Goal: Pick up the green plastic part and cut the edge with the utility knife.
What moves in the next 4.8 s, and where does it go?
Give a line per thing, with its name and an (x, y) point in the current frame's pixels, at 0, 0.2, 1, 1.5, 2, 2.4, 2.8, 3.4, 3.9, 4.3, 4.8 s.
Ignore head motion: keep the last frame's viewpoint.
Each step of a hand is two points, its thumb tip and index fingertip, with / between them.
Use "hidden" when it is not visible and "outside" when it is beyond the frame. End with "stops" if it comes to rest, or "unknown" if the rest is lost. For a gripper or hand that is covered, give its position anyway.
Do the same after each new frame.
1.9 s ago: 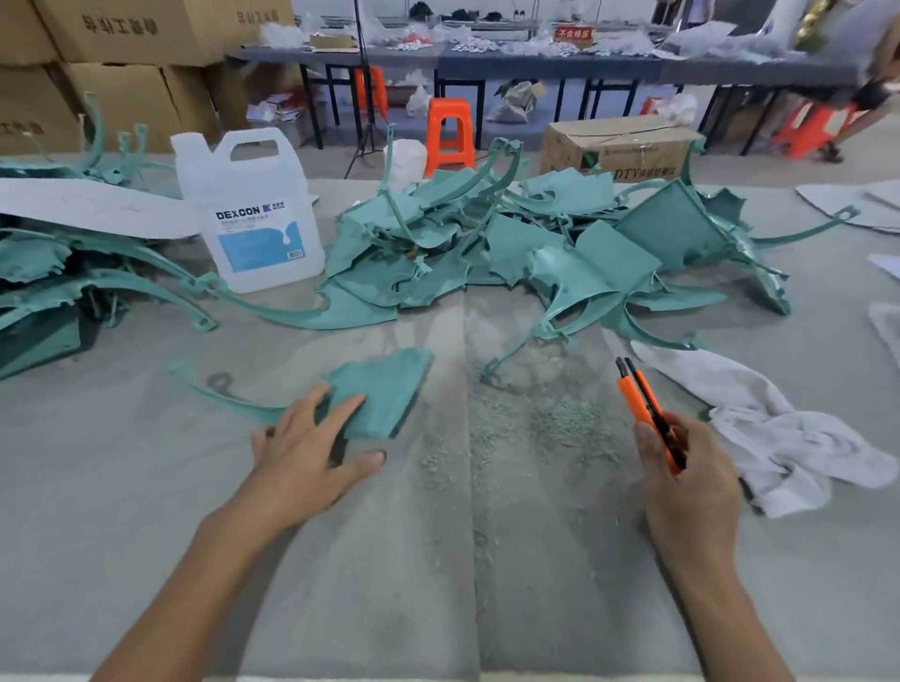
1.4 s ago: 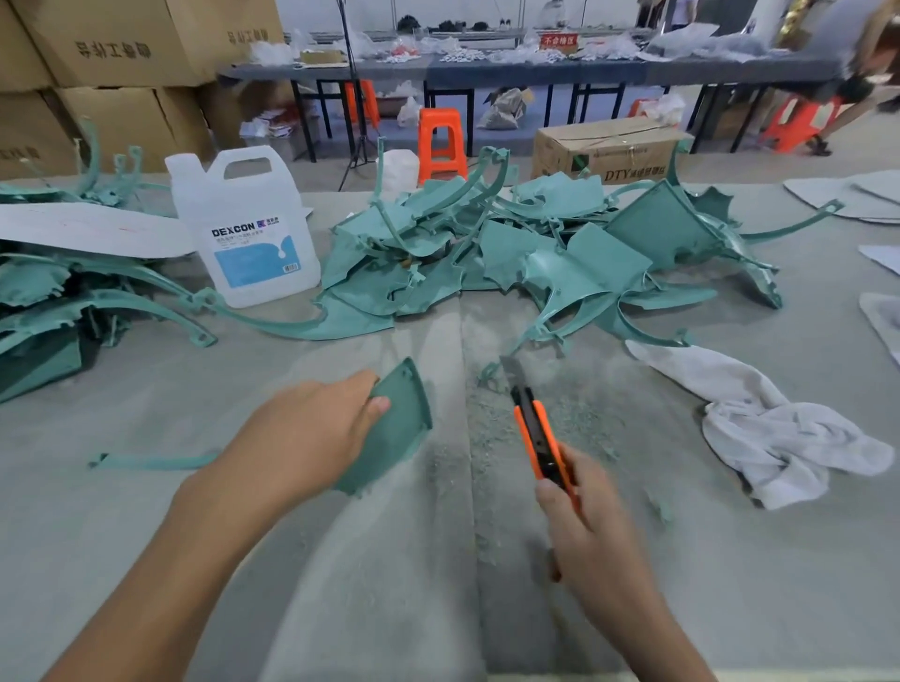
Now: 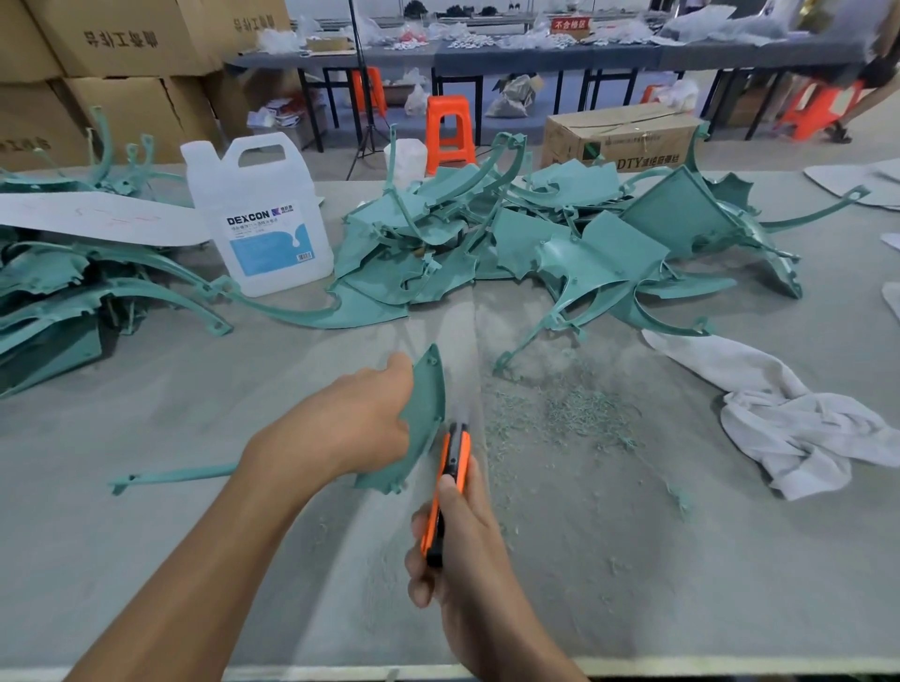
green plastic part: (415, 422) (396, 455) (408, 418) (401, 407) (409, 389) (406, 385) (405, 407) (412, 394) (414, 393) (414, 395) (422, 394)
orange utility knife: (450, 478) (430, 424) (554, 431) (539, 434) (503, 447) (509, 443) (515, 445) (487, 443) (486, 446) (493, 434) (500, 437)
left hand: (397, 412)/(389, 390) (396, 417)/(395, 390) (404, 408)/(385, 376) (385, 431)/(397, 394) (395, 402)/(402, 381) (392, 398)/(400, 382) (413, 422)/(403, 398) (390, 404)/(416, 384) (389, 405)/(420, 387) stops
right hand: (439, 474)/(444, 421) (429, 433)/(443, 372) (547, 441)/(535, 440) (535, 461)/(539, 428) (516, 474)/(511, 436) (520, 470)/(515, 434) (521, 466)/(521, 433) (503, 485)/(502, 436) (498, 486)/(499, 433) (506, 472)/(510, 426) (511, 476)/(521, 432)

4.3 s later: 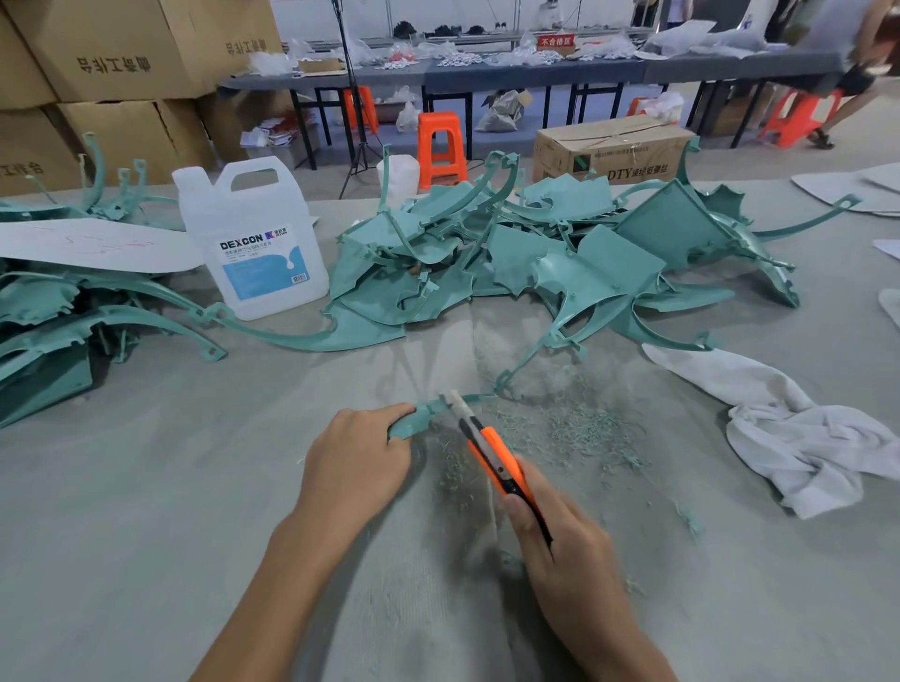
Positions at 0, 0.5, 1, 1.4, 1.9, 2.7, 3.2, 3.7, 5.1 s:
green plastic part: (415, 420) (423, 420) (421, 421) (404, 420) (370, 429) (416, 570) (405, 508) (408, 477) (412, 478)
orange utility knife: (496, 460) (505, 463) (517, 463) (563, 450) (568, 448) (563, 450) (565, 455) (534, 495) (527, 488)
left hand: (386, 438)/(418, 414) (391, 439)/(423, 411) (391, 439)/(423, 411) (380, 436)/(403, 411) (319, 395)/(344, 382) (397, 554)/(401, 493) (380, 515)/(398, 486) (433, 549)/(415, 478) (440, 527)/(401, 434)
right hand: (512, 500)/(514, 451) (517, 504)/(525, 457) (524, 495)/(534, 452) (565, 484)/(569, 443) (570, 486)/(580, 442) (562, 484)/(568, 441) (563, 489)/(566, 445) (542, 527)/(533, 500) (546, 511)/(529, 482)

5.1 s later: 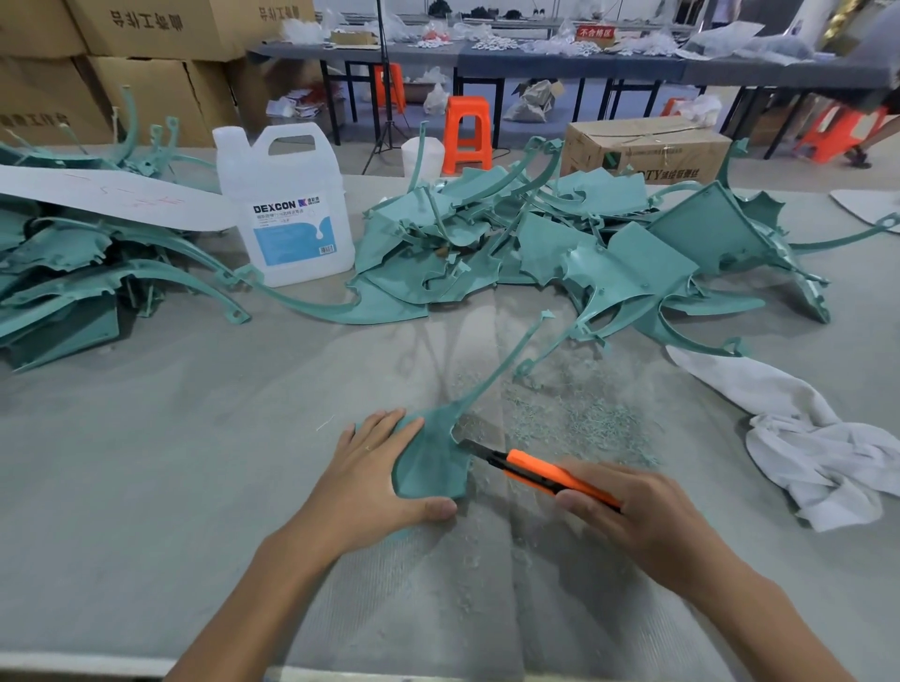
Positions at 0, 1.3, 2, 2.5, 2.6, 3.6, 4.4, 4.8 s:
green plastic part: (429, 454) (424, 426) (425, 426) (428, 425) (428, 425) (447, 443) (457, 448) (455, 451)
orange utility knife: (544, 474) (531, 482) (538, 475) (536, 473) (544, 467) (547, 473) (582, 429) (613, 399)
left hand: (455, 504)/(419, 411) (452, 478)/(405, 403) (454, 476)/(406, 400) (460, 471)/(407, 398) (460, 471)/(407, 398) (491, 467)/(430, 405) (505, 468)/(442, 415) (502, 469)/(441, 418)
right hand: (563, 497)/(546, 468) (540, 501)/(544, 482) (548, 501)/(551, 478) (549, 505)/(554, 480) (551, 498)/(555, 476) (547, 504)/(553, 473) (586, 463)/(592, 425) (624, 424)/(629, 391)

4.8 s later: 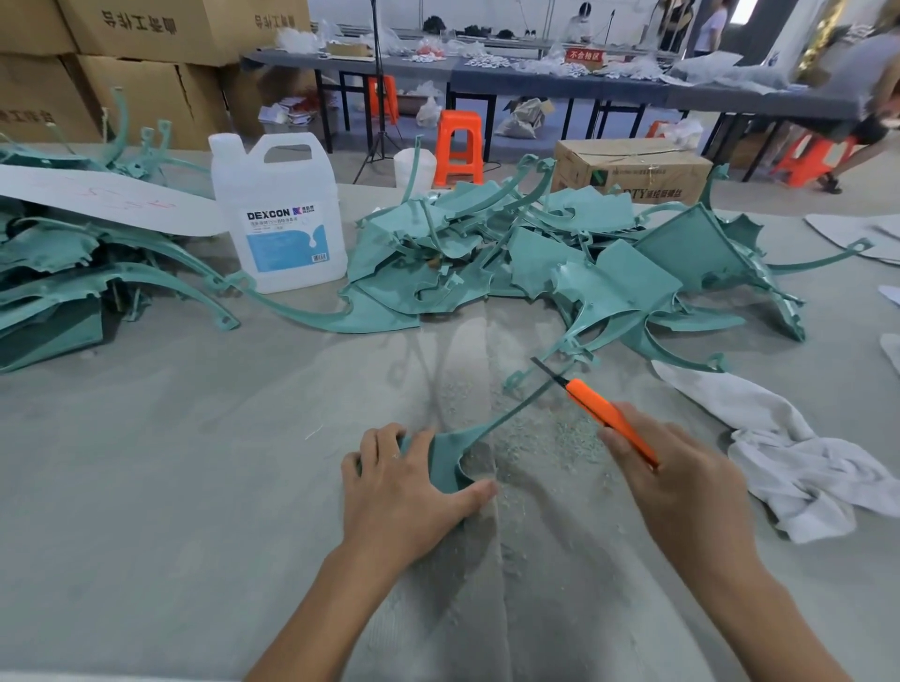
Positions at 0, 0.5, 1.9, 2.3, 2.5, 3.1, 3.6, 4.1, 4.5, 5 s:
green plastic part: (446, 461) (447, 461) (385, 489) (381, 491) (381, 490) (381, 488) (381, 486) (372, 492) (396, 497) (370, 433)
orange utility knife: (602, 412) (594, 414) (591, 450) (594, 447) (606, 444) (601, 444) (604, 442) (629, 441) (635, 438) (641, 440)
left hand: (493, 480)/(432, 428) (494, 479)/(431, 427) (544, 387)/(522, 425) (546, 384)/(531, 422) (549, 387)/(546, 393) (553, 392)/(526, 433) (554, 397)/(529, 437) (533, 394)/(527, 397) (404, 522)/(375, 423) (368, 420)/(359, 410)
right hand: (612, 437)/(617, 405) (603, 441)/(610, 408) (580, 474)/(586, 438) (590, 473)/(597, 432) (596, 473)/(602, 429) (593, 470)/(600, 431) (596, 468)/(597, 435) (618, 463)/(611, 448) (627, 466)/(619, 444) (632, 462)/(620, 456)

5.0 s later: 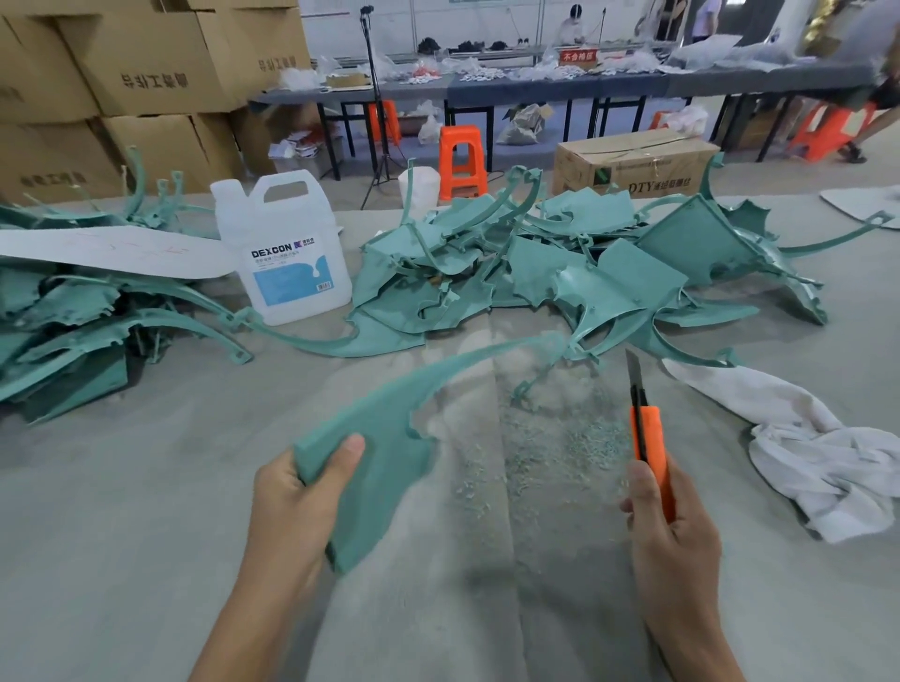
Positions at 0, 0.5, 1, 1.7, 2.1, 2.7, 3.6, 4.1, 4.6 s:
green plastic part: (373, 457) (410, 474) (406, 475) (409, 475) (405, 474) (405, 473) (396, 482) (403, 471) (401, 474)
orange utility knife: (650, 444) (620, 452) (490, 547) (580, 403) (544, 432) (493, 456) (466, 473) (560, 399) (603, 414)
green plastic part: (592, 297) (592, 297) (592, 297) (587, 295) (671, 319) stops
left hand: (370, 445)/(361, 434) (426, 510)/(412, 434) (405, 510)/(394, 443) (397, 508)/(395, 441) (392, 507)/(393, 442) (394, 503)/(393, 440) (399, 497)/(404, 445) (391, 497)/(391, 440) (402, 510)/(385, 456)
right hand: (641, 467)/(630, 462) (623, 482)/(611, 475) (494, 585)/(489, 526) (575, 406)/(594, 434) (546, 448)/(547, 463) (505, 473)/(502, 469) (483, 485)/(464, 467) (559, 406)/(553, 408) (607, 418)/(604, 413)

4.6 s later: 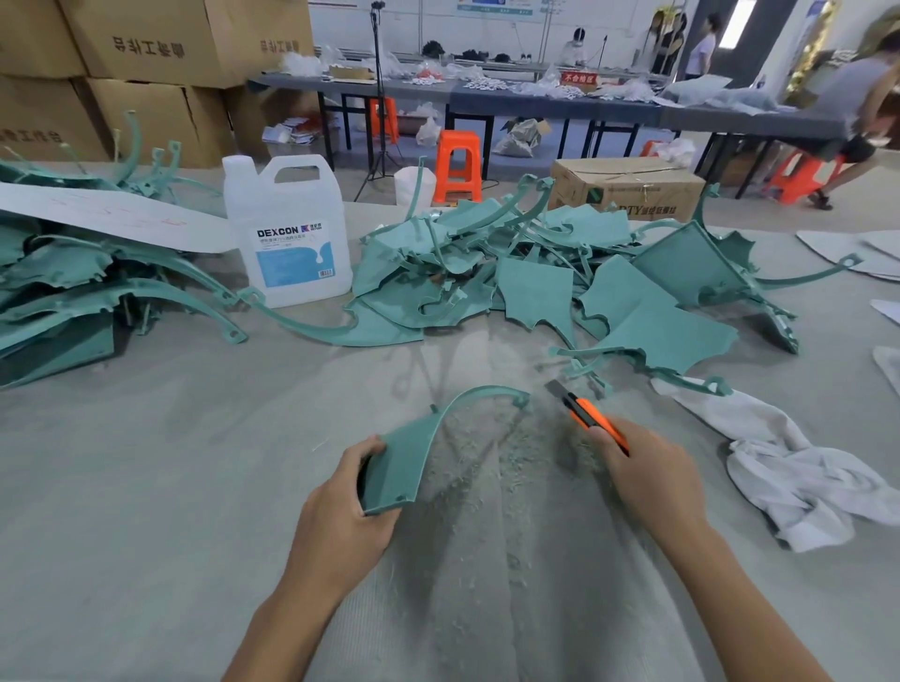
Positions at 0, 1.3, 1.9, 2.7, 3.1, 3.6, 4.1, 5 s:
green plastic part: (399, 464) (438, 406) (446, 411) (444, 411) (445, 411) (445, 414) (449, 417) (411, 450)
orange utility knife: (595, 420) (546, 452) (518, 482) (526, 432) (504, 478) (528, 461) (549, 459) (581, 497)
white cloth: (786, 465) (786, 465) (786, 465) (786, 465) (786, 465) (786, 465) (786, 465) (779, 488)
left hand: (398, 500)/(385, 445) (431, 373)/(416, 388) (437, 353)/(419, 406) (409, 355)/(402, 383) (410, 357)/(404, 386) (407, 362)/(404, 388) (412, 371)/(411, 397) (418, 468)/(418, 446)
right hand: (599, 424)/(595, 419) (547, 474)/(555, 449) (514, 495)/(522, 468) (537, 457)/(540, 440) (502, 491)/(501, 483) (528, 471)/(523, 465) (560, 468)/(560, 462) (764, 488)/(773, 492)

